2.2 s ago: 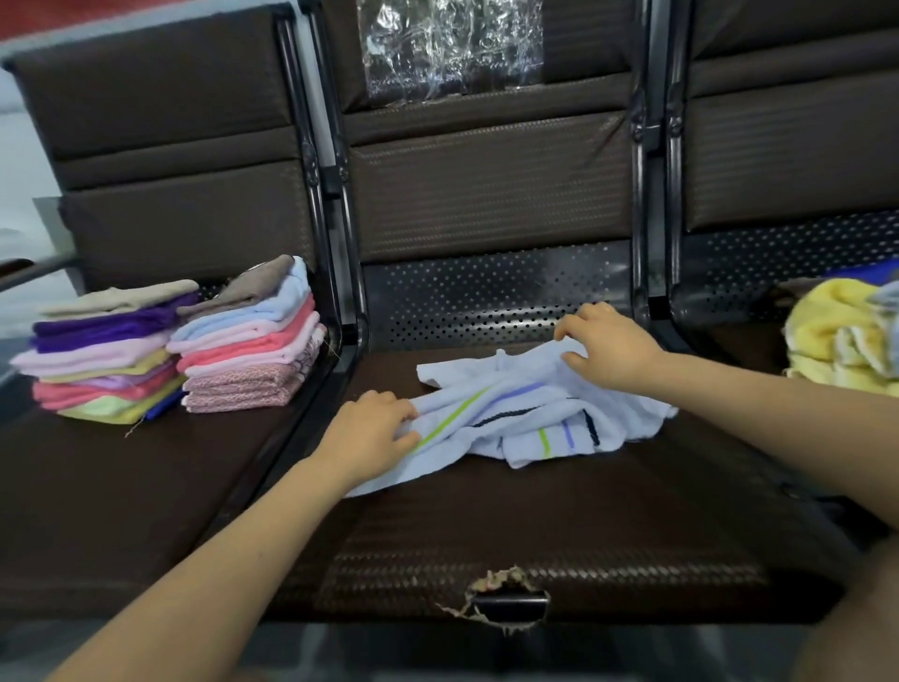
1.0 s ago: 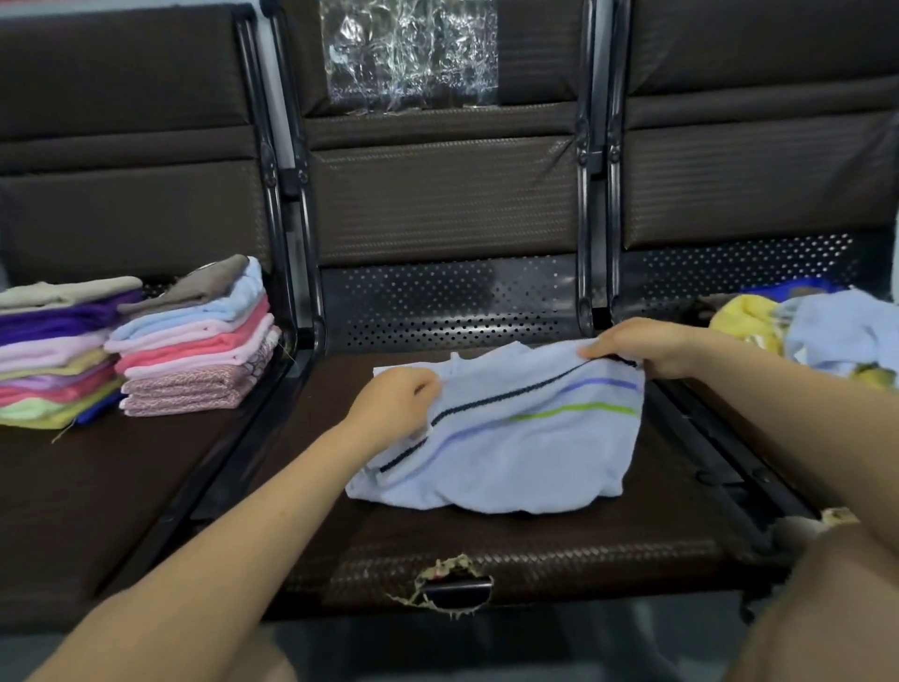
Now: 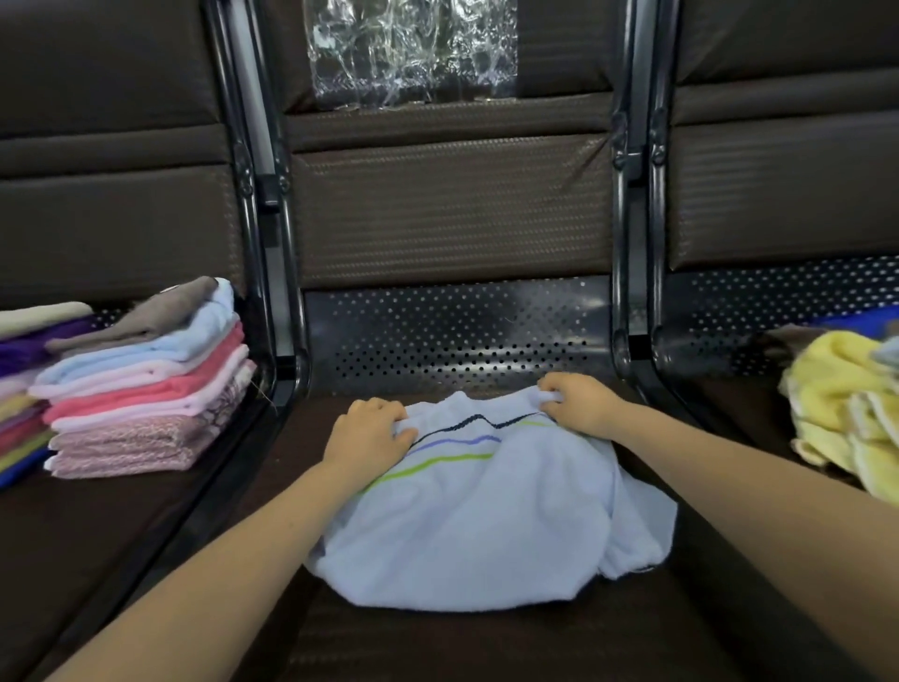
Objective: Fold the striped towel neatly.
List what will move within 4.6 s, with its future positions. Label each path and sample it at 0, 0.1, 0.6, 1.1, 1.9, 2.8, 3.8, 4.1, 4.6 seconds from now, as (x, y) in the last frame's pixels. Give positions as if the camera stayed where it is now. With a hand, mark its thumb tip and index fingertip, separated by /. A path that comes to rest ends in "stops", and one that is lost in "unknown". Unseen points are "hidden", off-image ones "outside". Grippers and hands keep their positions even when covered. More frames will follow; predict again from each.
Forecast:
light blue striped towel: (485, 506) (486, 505) (473, 503) (485, 500) (463, 411) (475, 554) (460, 568) (459, 563) (447, 558)
left hand: (415, 425)/(404, 420) (412, 429)/(403, 429) (361, 463)/(349, 467) (419, 417)/(401, 435) (315, 293)/(278, 322) (226, 363)/(143, 385) (325, 436)/(322, 438) (323, 415)/(320, 420) (297, 435)/(292, 393)
right hand: (545, 404)/(548, 409) (546, 405)/(557, 410) (539, 404)/(536, 402) (552, 401)/(580, 404) (584, 235)/(604, 244) (636, 281)/(627, 290) (534, 425)/(546, 424) (535, 390)/(550, 397) (551, 405)/(566, 406)

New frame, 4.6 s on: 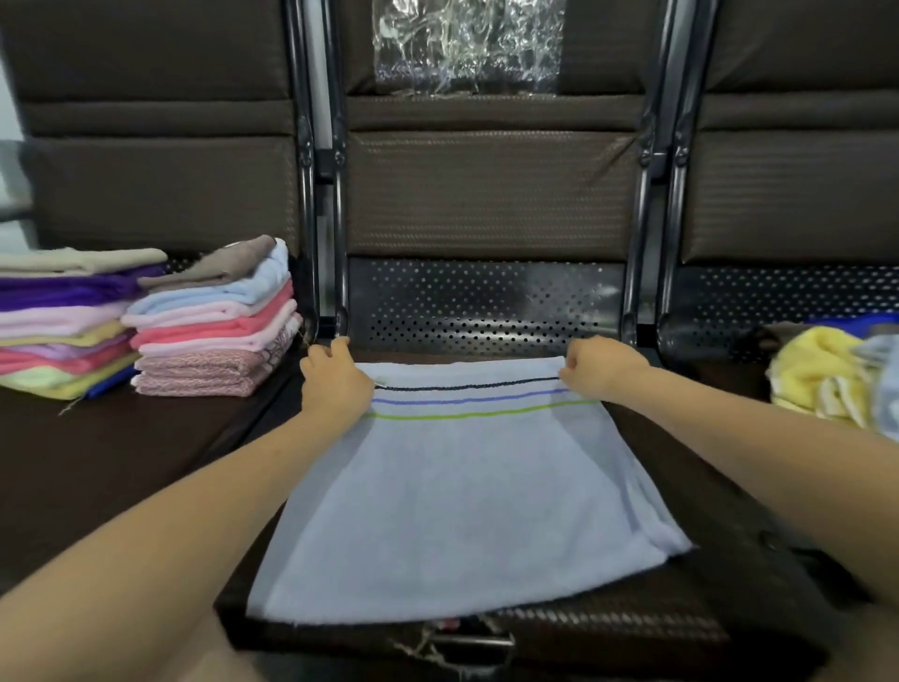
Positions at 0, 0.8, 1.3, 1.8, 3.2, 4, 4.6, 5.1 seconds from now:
light blue striped towel: (464, 485) (462, 515) (489, 532) (499, 527) (499, 595) (495, 471) (492, 474) (507, 497)
left hand: (345, 373)/(342, 339) (542, 609)/(521, 558) (518, 593)/(523, 556) (513, 592)/(505, 568) (360, 507)/(334, 535) (381, 402)/(385, 403) (339, 416)/(335, 424) (389, 446)/(384, 451)
right hand: (563, 368)/(576, 371) (678, 538)/(682, 538) (688, 475)/(677, 468) (642, 535)/(621, 465) (640, 517)/(629, 525) (614, 416)/(617, 406) (609, 447)/(646, 426) (629, 449)/(628, 447)

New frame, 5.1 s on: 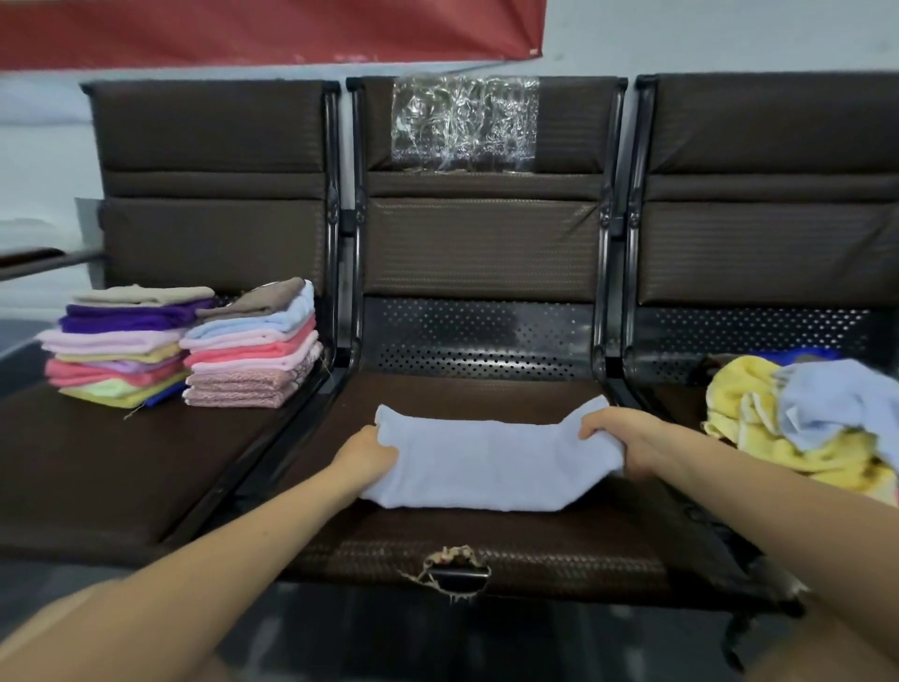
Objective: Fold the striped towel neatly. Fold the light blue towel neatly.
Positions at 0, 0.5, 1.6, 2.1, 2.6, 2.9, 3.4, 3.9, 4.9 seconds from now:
light blue striped towel: (485, 461) (489, 460) (448, 458) (242, 402) (160, 431) (105, 440) (194, 413) stops
small light blue towel: (874, 415) (874, 415) (874, 415) (874, 415) (874, 415) (874, 415) (874, 415) outside (690, 397)
left hand: (398, 438)/(392, 445) (390, 435)/(396, 443) (434, 436)/(423, 449) (230, 373)/(226, 381) (142, 437)/(129, 427) (227, 398)/(220, 405) (527, 405)/(534, 430) (737, 411)/(739, 431) (636, 280)/(653, 308)
right hand: (580, 439)/(581, 440) (565, 370)/(566, 376) (485, 443)/(496, 463) (316, 393)/(322, 397) (217, 425)/(229, 437) (317, 404)/(313, 421) (561, 373)/(554, 385) outside (673, 320)/(652, 323)

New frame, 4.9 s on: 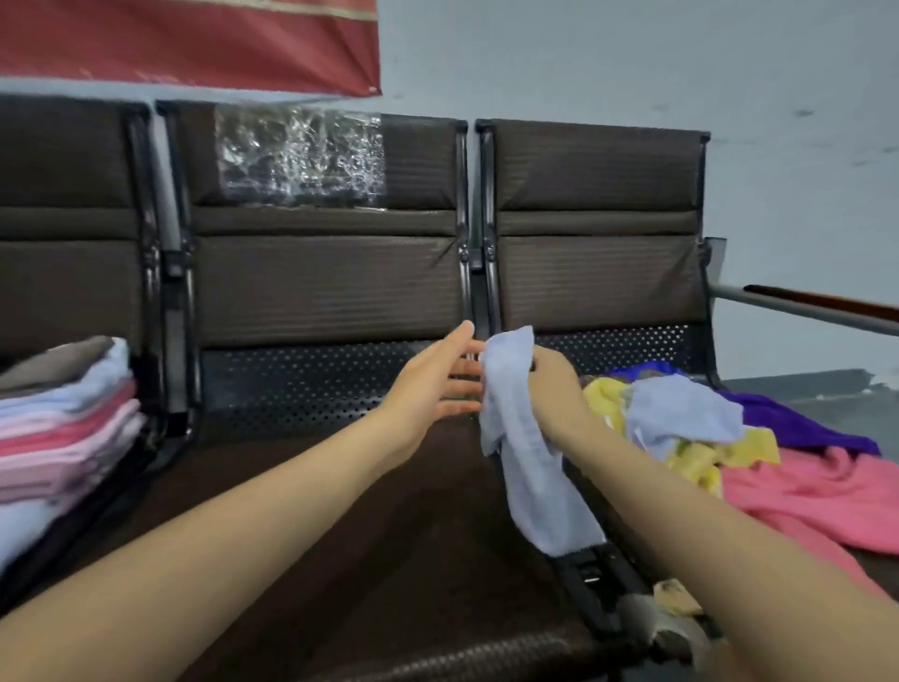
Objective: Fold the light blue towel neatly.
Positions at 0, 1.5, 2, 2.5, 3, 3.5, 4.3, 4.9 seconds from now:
small light blue towel: (531, 450) (216, 515) (130, 517) (145, 464) (219, 567) (264, 554) (241, 529) (251, 561)
left hand: (469, 327)/(492, 353) (197, 434)/(223, 418) (217, 429)/(233, 431) (115, 405)/(110, 432) (139, 367)/(153, 381) (272, 471)/(276, 471) (190, 529)/(214, 522) (182, 533)/(181, 557)
right hand: (517, 361)/(498, 366) (331, 467)/(347, 469) (242, 478)/(277, 485) (344, 342)/(324, 354) (370, 358)/(365, 370) (341, 481)/(346, 483) (288, 537)/(330, 541) (370, 510)/(363, 533)

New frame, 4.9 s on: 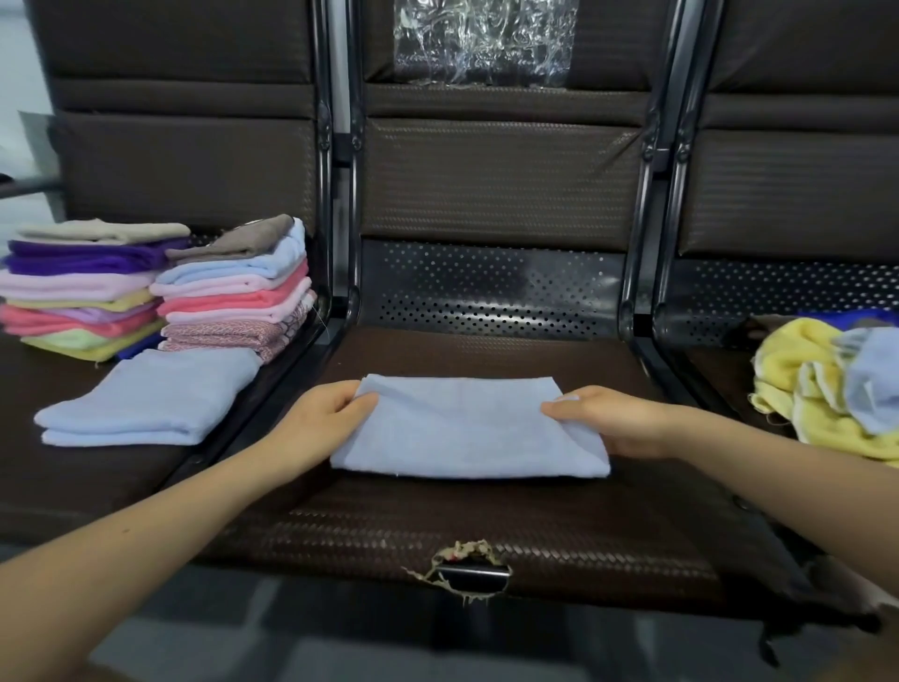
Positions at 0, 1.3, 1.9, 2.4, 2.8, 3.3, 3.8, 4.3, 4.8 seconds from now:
small light blue towel: (466, 427) (464, 430) (397, 450) (416, 438) (399, 431) (286, 353) (167, 378) stops
left hand: (377, 394)/(371, 414) (356, 424)/(359, 412) (338, 400)/(343, 412) (372, 425)/(371, 437) (367, 417)/(372, 431) (282, 342)/(324, 389) (122, 397)/(113, 381) (285, 319)/(291, 320) (658, 389)/(662, 393)
right hand: (539, 409)/(527, 429) (528, 407)/(539, 403) (371, 398)/(381, 405) (439, 443)/(460, 439) (420, 414)/(425, 410) (300, 324)/(293, 326) (195, 398)/(217, 389) (408, 364)/(412, 376) (725, 330)/(714, 350)

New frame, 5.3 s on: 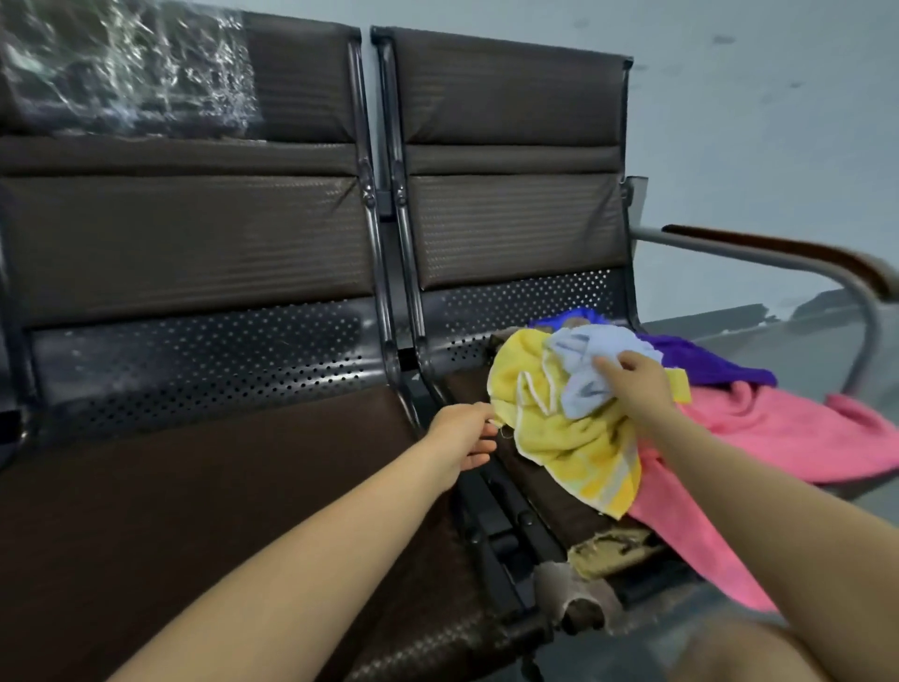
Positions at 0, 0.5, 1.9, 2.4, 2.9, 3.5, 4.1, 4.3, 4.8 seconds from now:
large light blue towel: (593, 363) (499, 199) (220, 518) (252, 501) (253, 529) (214, 526) (219, 508) (217, 515) (182, 480)
left hand: (490, 407)/(497, 417) (449, 207)/(495, 234) outside (166, 428)/(173, 447) (188, 478)/(190, 484) (142, 383)/(204, 375) (120, 399)/(111, 422) (106, 450)/(65, 472) (54, 317)/(37, 296)
right hand: (604, 355)/(616, 381) (600, 140)/(592, 168) (320, 404)/(327, 428) (280, 403)/(275, 393) (257, 406)/(258, 402) (199, 361)/(195, 376) (293, 384)/(282, 398) (310, 396)/(321, 413) (304, 340)/(307, 295)

